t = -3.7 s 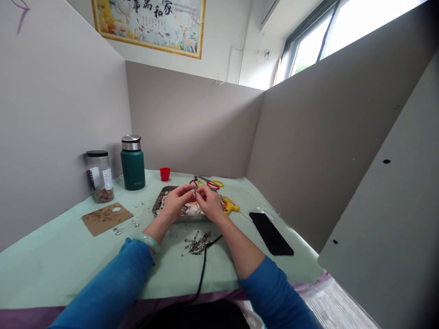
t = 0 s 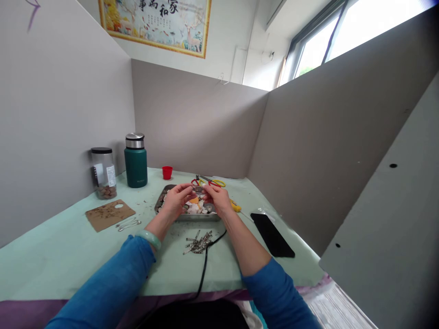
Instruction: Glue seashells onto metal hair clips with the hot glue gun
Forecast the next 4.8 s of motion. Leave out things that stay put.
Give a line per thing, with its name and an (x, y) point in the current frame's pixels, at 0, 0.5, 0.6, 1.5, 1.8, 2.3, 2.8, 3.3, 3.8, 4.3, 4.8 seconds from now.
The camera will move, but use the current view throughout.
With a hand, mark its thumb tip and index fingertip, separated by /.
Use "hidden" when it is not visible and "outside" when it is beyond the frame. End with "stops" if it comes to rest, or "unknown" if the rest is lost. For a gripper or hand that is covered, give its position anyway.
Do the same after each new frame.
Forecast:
right hand: (204, 185)/(203, 189) (200, 189)/(199, 190) stops

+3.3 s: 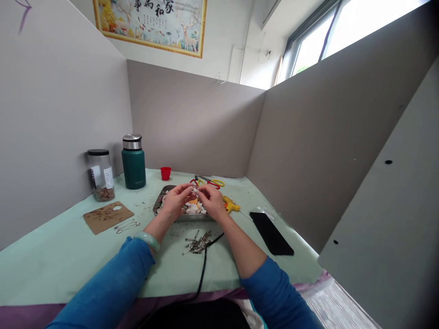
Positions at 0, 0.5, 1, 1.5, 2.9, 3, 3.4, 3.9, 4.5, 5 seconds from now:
right hand: (197, 192)/(196, 192) (197, 192)/(196, 193) (198, 192)/(196, 190) (196, 192)/(197, 190) (199, 190)/(198, 189) (201, 188)/(201, 187) (204, 198)/(202, 196) (203, 200)/(200, 200) (200, 198)/(200, 199) (198, 191)/(197, 190)

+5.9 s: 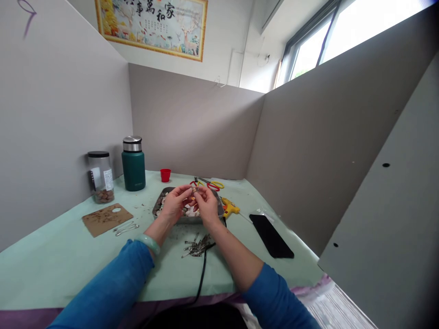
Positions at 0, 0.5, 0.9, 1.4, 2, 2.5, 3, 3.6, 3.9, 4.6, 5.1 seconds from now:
right hand: (195, 193)/(197, 189) (197, 192)/(198, 186) (196, 193)/(196, 191) (196, 193)/(199, 189) (196, 193)/(198, 190) (196, 194)/(197, 190) (196, 194)/(198, 189) (197, 194)/(197, 191) (197, 195)/(196, 192) (204, 189)/(204, 190) (199, 193)/(198, 193)

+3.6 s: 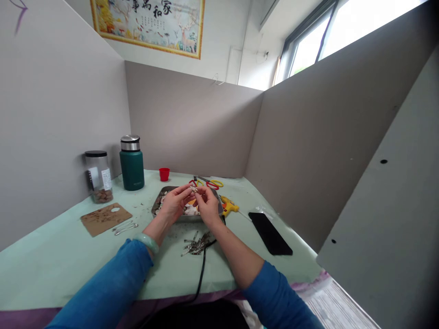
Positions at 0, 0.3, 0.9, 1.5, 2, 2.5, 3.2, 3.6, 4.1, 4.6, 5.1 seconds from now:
right hand: (196, 193)/(196, 189) (196, 194)/(195, 191) (203, 188)/(203, 188) (198, 192)/(197, 192) (197, 193)/(198, 192) (196, 194)/(196, 195) (199, 196)/(198, 198) stops

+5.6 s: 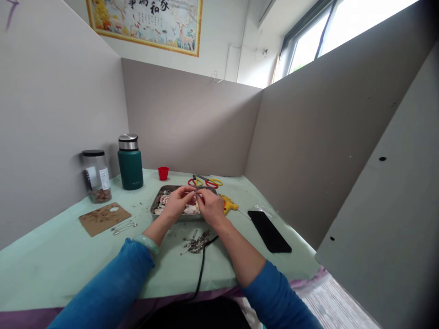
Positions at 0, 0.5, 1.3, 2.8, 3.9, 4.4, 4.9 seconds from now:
small brownish seashell: (197, 193) (208, 190) (206, 191) (194, 189) stops
left hand: (198, 192)/(195, 191) (195, 190)/(192, 190) (194, 188)/(190, 188) (190, 188)/(187, 185) (192, 190)/(190, 187) stops
right hand: (198, 195)/(196, 195) (206, 192)/(208, 190) (209, 188)/(207, 188) (196, 191)/(195, 190) stops

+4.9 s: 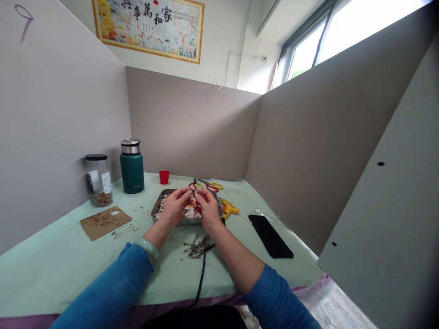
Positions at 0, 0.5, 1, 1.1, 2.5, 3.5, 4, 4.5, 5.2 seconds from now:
yellow hot glue gun: (229, 208) (229, 208) (229, 208) (229, 208) (229, 208) (229, 208) (225, 204) (226, 181) (217, 181)
right hand: (196, 194)/(198, 192) (196, 194)/(197, 192) (197, 195)/(197, 194) (197, 195)/(197, 193) (198, 195)/(196, 194) (223, 193)/(222, 195) (221, 208)/(228, 206) (226, 188)/(233, 186) (212, 187)/(214, 184)

